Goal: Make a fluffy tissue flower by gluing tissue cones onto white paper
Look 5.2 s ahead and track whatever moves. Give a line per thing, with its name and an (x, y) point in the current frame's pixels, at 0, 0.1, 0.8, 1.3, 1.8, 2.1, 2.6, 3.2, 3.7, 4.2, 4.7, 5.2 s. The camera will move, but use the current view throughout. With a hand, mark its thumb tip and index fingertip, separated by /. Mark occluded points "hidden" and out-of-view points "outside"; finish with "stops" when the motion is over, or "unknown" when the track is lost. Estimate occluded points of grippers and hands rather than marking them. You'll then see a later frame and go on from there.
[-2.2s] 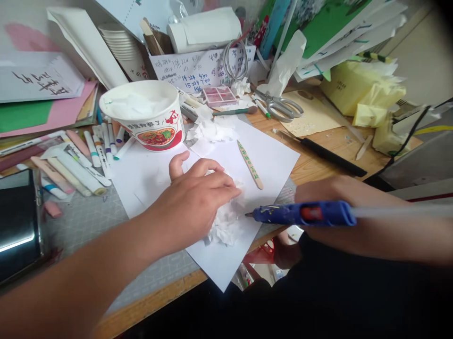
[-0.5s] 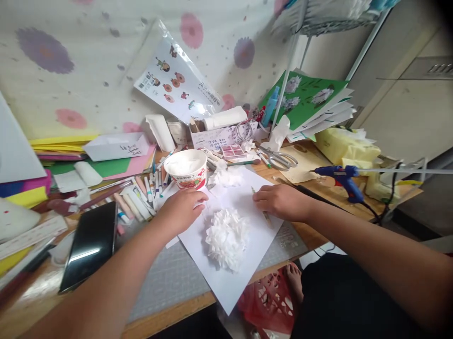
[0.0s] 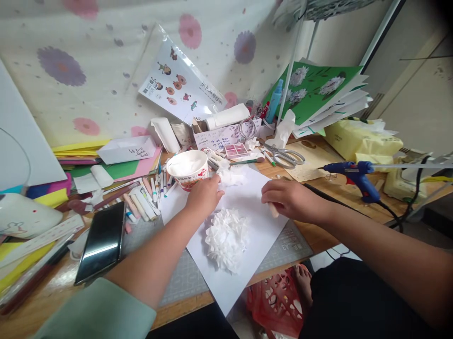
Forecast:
pointed wooden craft stick with green print: (272, 205) (283, 200) (304, 189) (290, 187) (273, 197) (277, 208) (275, 224) (285, 223) (276, 227) (278, 215) (273, 220) (267, 175)
small white tissue square: hidden hidden hidden (221, 187) (246, 209) (251, 221) (256, 236) (251, 243) (250, 239) (247, 237) (247, 237) hidden
left hand: (223, 191)/(219, 183) (223, 190)/(219, 183) (224, 191)/(220, 183) (229, 188)/(226, 189) (255, 226)/(245, 200) (245, 225)/(247, 218) (243, 238)/(251, 246) (246, 238)/(247, 246) (242, 238)/(245, 245) (241, 231)/(241, 237) (240, 232)/(242, 234) (199, 184)/(203, 184)
right hand: (269, 200)/(263, 205) (275, 199)/(268, 205) (287, 195)/(287, 198) (278, 190)/(271, 199) (247, 217)/(260, 216) (258, 225)/(269, 225) (263, 241)/(269, 244) (270, 220)/(277, 238) (258, 229)/(261, 239) (267, 210)/(270, 222) (260, 219)/(266, 231) (257, 176)/(253, 187)

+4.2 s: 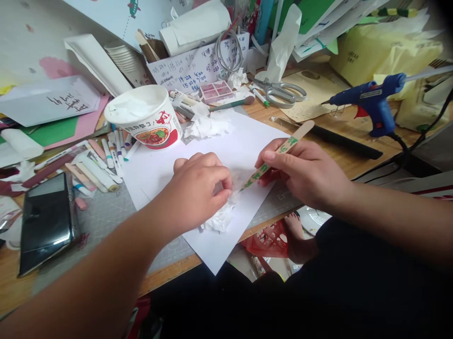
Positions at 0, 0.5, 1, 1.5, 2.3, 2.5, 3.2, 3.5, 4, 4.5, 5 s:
pointed wooden craft stick with green print: (279, 154) (275, 163) (260, 110) (283, 119) (362, 152) (378, 235) (292, 254) (280, 256) (281, 253) (294, 229) (308, 182)
small white tissue square: hidden hidden hidden (186, 128) (234, 205) (248, 238) (234, 212) (231, 212) (232, 214) hidden hidden
left hand: (227, 189)/(226, 195) (225, 190)/(228, 192) (155, 132)/(163, 133) (166, 138)/(172, 139) (232, 209)/(227, 218) (232, 226)/(235, 237) (225, 210)/(225, 212) (222, 210)/(225, 207) (219, 209)/(221, 217) (221, 214)/(221, 225) (212, 199)/(230, 203)
right hand: (259, 155)/(263, 172) (249, 168)/(258, 184) (243, 112)/(238, 132) (206, 134)/(206, 136) (315, 159)/(288, 186) (324, 242)/(299, 247) (269, 243)/(247, 230) (264, 239)/(241, 229) (265, 241)/(245, 231) (267, 224)/(252, 215) (279, 189)/(266, 186)

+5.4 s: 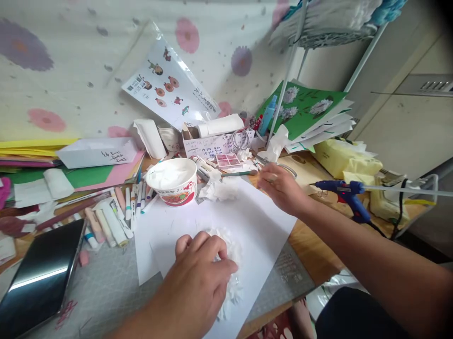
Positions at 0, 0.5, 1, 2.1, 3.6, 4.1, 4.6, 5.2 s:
pointed wooden craft stick with green print: (266, 169) (262, 180) (258, 191) (252, 255) (291, 276) (289, 266) (242, 192) (253, 193)
small white tissue square: hidden (231, 187) (239, 204) (240, 268) (237, 279) (241, 277) hidden hidden
left hand: (216, 274)/(233, 284) (213, 275)/(233, 284) (218, 267)/(238, 276) (231, 272)/(237, 274) (229, 279)/(239, 275) (229, 280)/(238, 274) (225, 283)/(238, 278) (227, 281)/(237, 279)
right hand: (257, 182)/(254, 190) (243, 191)/(241, 195) (249, 207)/(253, 208) (251, 271)/(251, 268) (267, 275)/(262, 284) (267, 268)/(268, 285) (241, 200)/(234, 196) (245, 212)/(245, 211)

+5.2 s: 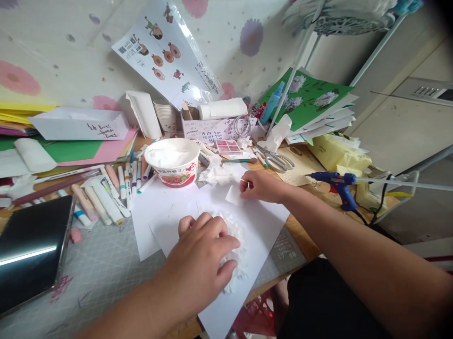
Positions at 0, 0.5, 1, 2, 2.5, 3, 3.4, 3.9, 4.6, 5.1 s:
pointed wooden craft stick with green print: (254, 178) (263, 180) (260, 181) (265, 228) (288, 206) (283, 241) (267, 241) (280, 230) (282, 232) (285, 229)
small white tissue square: (234, 194) (251, 196) (254, 200) (241, 256) (239, 257) (239, 261) (237, 258) (237, 257) hidden hidden
left hand: (229, 256)/(238, 254) (231, 254)/(239, 252) (229, 255)/(238, 251) (226, 257)/(225, 260) (223, 256)/(236, 253) (231, 258)/(236, 256) (235, 263)/(234, 257) (230, 257)/(225, 252) (234, 266)/(230, 261) (235, 278)/(247, 275)
right hand: (245, 195)/(245, 195) (260, 201)/(254, 192) (255, 199)/(252, 194) (255, 260)/(263, 259) (269, 216)/(261, 233) (256, 253)/(255, 265) (243, 256)/(253, 265) (257, 239)/(259, 257) (258, 241)/(258, 255) (262, 238)/(256, 242)

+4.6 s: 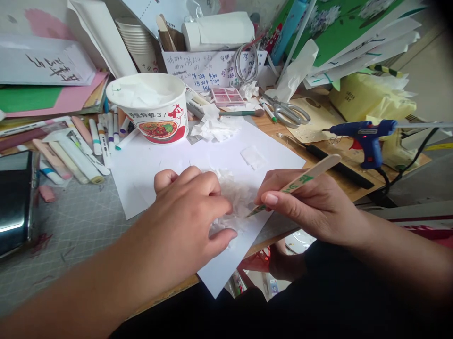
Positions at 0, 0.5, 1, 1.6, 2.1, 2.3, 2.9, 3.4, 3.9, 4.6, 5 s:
pointed wooden craft stick with green print: (294, 186) (301, 181) (302, 180) (297, 183) (328, 115) (272, 144) (270, 150) (269, 140) (250, 189) (263, 180) (268, 187)
small white tissue square: (253, 157) (253, 157) (253, 157) (253, 157) (253, 157) (253, 157) (256, 156) (255, 156) (235, 204) (238, 213) (236, 215)
left hand: (230, 225)/(225, 220) (231, 237)/(245, 233) (220, 218)/(232, 225) (231, 235)/(245, 233) (230, 243)/(247, 222) unknown
right hand: (260, 197)/(259, 213) (265, 193)/(257, 199) (268, 193)/(266, 208) (262, 196)/(259, 209) (307, 116)/(299, 142) (267, 156)/(260, 149) (259, 161)/(260, 155) (263, 158)/(264, 160) (242, 202)/(236, 205) (233, 196)/(245, 210) (238, 205)/(244, 213)

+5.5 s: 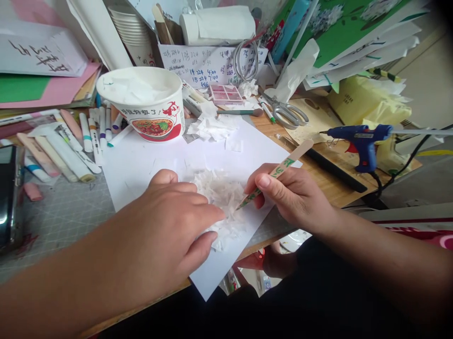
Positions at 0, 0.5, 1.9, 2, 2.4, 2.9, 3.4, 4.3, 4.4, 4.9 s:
pointed wooden craft stick with green print: (277, 170) (302, 132) (290, 110) (261, 117) (241, 144) (251, 157) (279, 187) (296, 163) (319, 146) (290, 194)
small white tissue square: (234, 144) (234, 144) hidden hidden (230, 138) (233, 174) (245, 195) (229, 211) stops
left hand: (211, 227)/(221, 230) (221, 240)/(231, 228) (209, 241)/(224, 227) unknown
right hand: (254, 177)/(250, 199) (276, 138)/(265, 163) (276, 109)/(267, 128) (255, 124)/(248, 130) (240, 148)/(242, 151) (239, 168)/(239, 171) (263, 194)/(263, 201) (274, 176)/(263, 198) (291, 155)/(274, 186) (256, 202)/(248, 211)

